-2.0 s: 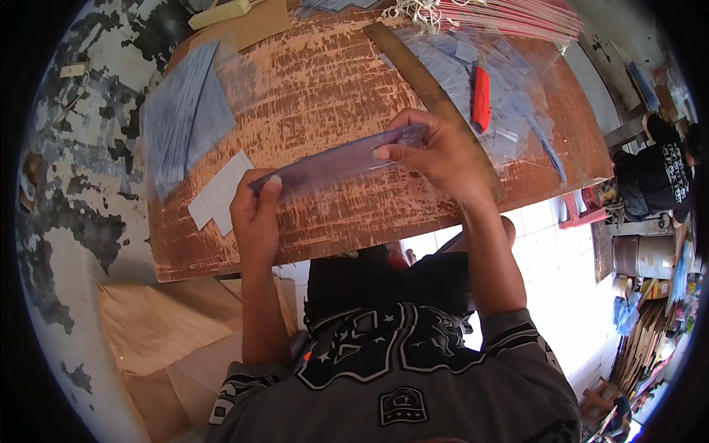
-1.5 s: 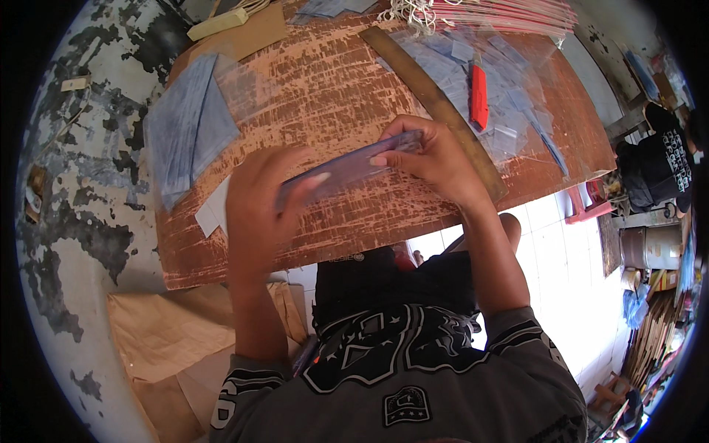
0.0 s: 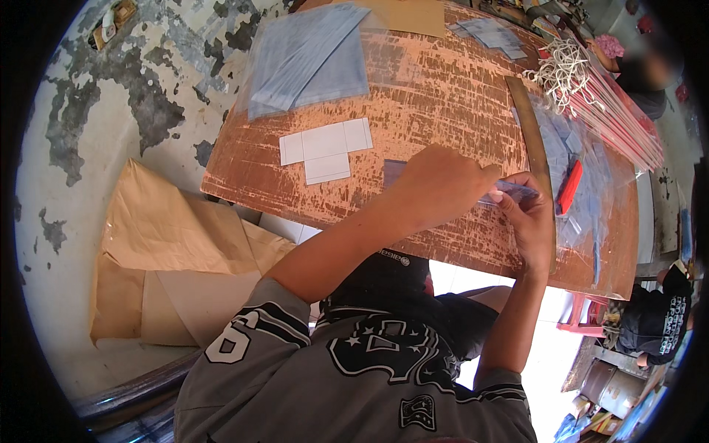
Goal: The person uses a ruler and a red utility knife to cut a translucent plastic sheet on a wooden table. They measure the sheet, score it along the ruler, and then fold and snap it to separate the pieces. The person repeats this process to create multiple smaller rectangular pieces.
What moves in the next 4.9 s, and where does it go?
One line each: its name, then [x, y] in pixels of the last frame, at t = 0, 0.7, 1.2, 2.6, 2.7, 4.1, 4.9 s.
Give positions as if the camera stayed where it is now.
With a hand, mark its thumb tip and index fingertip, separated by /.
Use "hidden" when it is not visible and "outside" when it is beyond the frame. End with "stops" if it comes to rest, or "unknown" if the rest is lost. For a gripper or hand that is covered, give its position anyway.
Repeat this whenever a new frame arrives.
stack of translucent rectangular plastic sheets: [465, 186] [468, 188] [463, 185] [458, 161] stops
red utility knife: [569, 184] [569, 184] [569, 184] [569, 184] [569, 184] [605, 194] [494, 201]
left hand: [487, 194]/[479, 180] [488, 194]/[481, 179] [482, 189]/[466, 180] [469, 160]/[455, 150] [468, 160]/[455, 149] [469, 160]/[454, 153] [465, 164]/[461, 154]
right hand: [493, 193]/[500, 187] [492, 197]/[499, 190] [495, 195]/[500, 190] [498, 179]/[520, 157] [499, 180]/[522, 159] [597, 200]/[606, 188] [485, 235]/[508, 181]

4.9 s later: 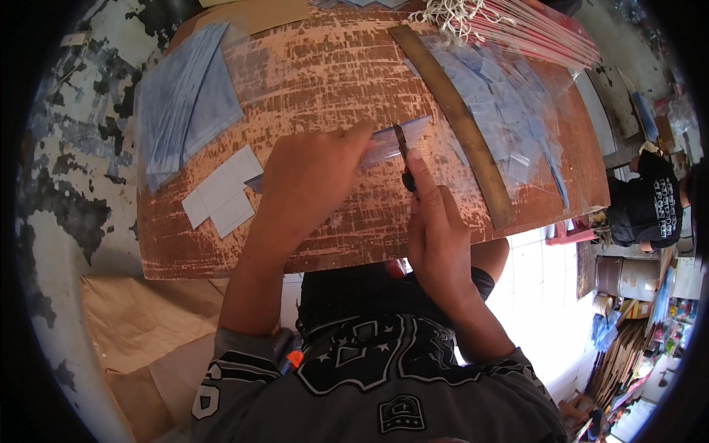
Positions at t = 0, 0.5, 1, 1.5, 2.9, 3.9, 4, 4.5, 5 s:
stack of translucent rectangular plastic sheets: [352, 155] [356, 153] [380, 120] [357, 161] [412, 127] [408, 123] [410, 123] [409, 123] [422, 132]
red utility knife: [411, 177] [491, 135] [499, 127] [505, 144] stops
left hand: [363, 150]/[356, 141] [368, 147]/[351, 149] [342, 113]/[346, 104] [308, 174]/[324, 162] [357, 185]/[356, 191] [342, 180]/[351, 179] [341, 180]/[351, 182] [337, 183]/[346, 178] [335, 178]/[339, 167]
right hand: [417, 215]/[416, 151] [484, 144]/[496, 123] [498, 131]/[512, 116] [386, 203]/[381, 185] [434, 145]/[417, 130] [418, 154]/[403, 139] [419, 155]/[404, 140] [416, 160]/[402, 146] [434, 158]/[421, 138]

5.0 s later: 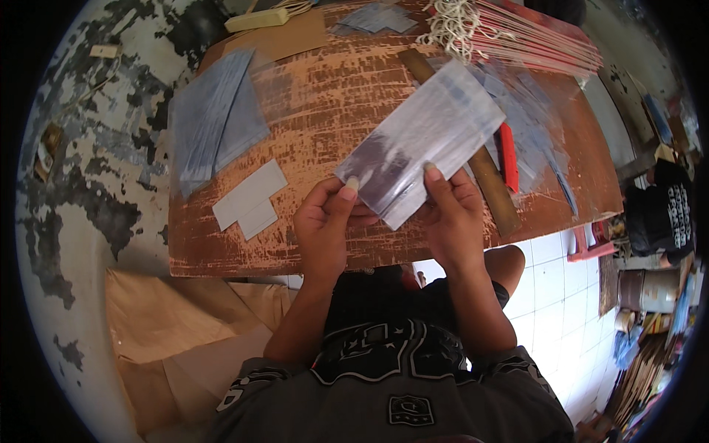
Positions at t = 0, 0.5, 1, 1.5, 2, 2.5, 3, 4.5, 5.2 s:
stack of translucent rectangular plastic sheets: [423, 144] [416, 150] [388, 99] [365, 124] [361, 121] [359, 127] [363, 133] [388, 145] [402, 128]
left hand: [347, 186]/[352, 178] [344, 186]/[332, 168] [358, 165]/[353, 140] [353, 167]/[352, 157] [328, 137]/[317, 108] [324, 158]/[307, 128] [326, 159]/[321, 144] [341, 152]/[343, 154] [349, 173]/[358, 154]
right hand: [435, 167]/[424, 150] [433, 172]/[419, 155] [407, 149]/[398, 133] [389, 155]/[382, 138] [410, 136]/[412, 105] [407, 152]/[412, 117] [413, 144]/[415, 117] [427, 151]/[424, 144] [446, 136]/[437, 138]

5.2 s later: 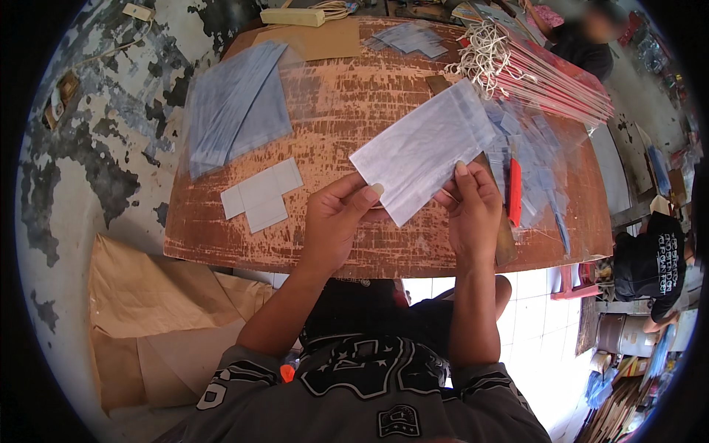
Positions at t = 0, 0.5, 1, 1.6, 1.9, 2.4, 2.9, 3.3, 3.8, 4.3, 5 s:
stack of translucent rectangular plastic sheets: [424, 152] [413, 157] [377, 176] [371, 190] [375, 183] [377, 175] [380, 173] [382, 175] [394, 175] [396, 183] [381, 158]
left hand: [370, 185]/[379, 169] [353, 184]/[362, 176] [319, 184]/[324, 177] [316, 194]/[324, 189] [312, 194]/[321, 188] [315, 203]/[325, 192] [318, 207]/[329, 194] [320, 213]/[328, 196] [301, 201]/[314, 185] [396, 169]/[396, 168] [388, 152]/[384, 144]
right hand: [463, 165]/[454, 166] [440, 183]/[435, 185] [496, 194]/[508, 181] [492, 175]/[511, 163] [450, 168]/[436, 169] [414, 179]/[399, 186] [421, 182]/[404, 186] [421, 185]/[406, 192] [432, 191]/[416, 194] [425, 203]/[413, 195] [410, 191]/[399, 182]

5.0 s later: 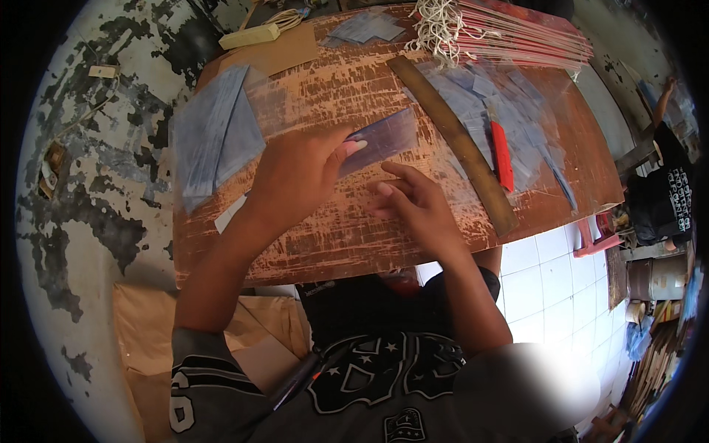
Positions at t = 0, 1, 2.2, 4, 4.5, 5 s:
stack of translucent rectangular plastic sheets: [347, 153] [339, 171] [335, 172] [337, 176] [336, 175] [343, 197]
red utility knife: [501, 154] [511, 136] [427, 127] [386, 190] [385, 189] [485, 147]
left hand: [351, 146]/[348, 139] [347, 170]/[339, 169] [352, 154]/[341, 161] [347, 165]/[335, 170] [348, 163]/[334, 170] [356, 167]/[332, 184]
right hand: [389, 179]/[378, 171] [497, 146]/[501, 132] [392, 143]/[405, 135] [386, 204]/[376, 156] [386, 203]/[376, 156] [481, 151]/[491, 130]

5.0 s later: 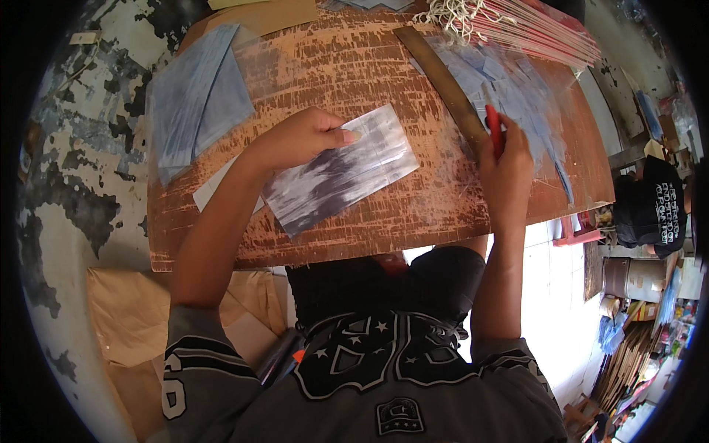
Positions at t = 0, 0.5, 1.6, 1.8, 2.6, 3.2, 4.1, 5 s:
red utility knife: [494, 131] [506, 122] [508, 136] stops
left hand: [356, 138]/[327, 155] [359, 141]/[343, 156] [358, 142]/[339, 151] [338, 135]/[320, 141] [288, 211]/[279, 218] [286, 215]/[272, 214] [364, 188]/[357, 154] [362, 188]/[355, 155]
right hand: [489, 134]/[501, 114] [500, 122]/[513, 107] [390, 178]/[383, 166] [391, 174]/[387, 164] [396, 177]/[389, 164] [390, 183]/[384, 166] [406, 182]/[392, 154] [410, 181]/[396, 153]

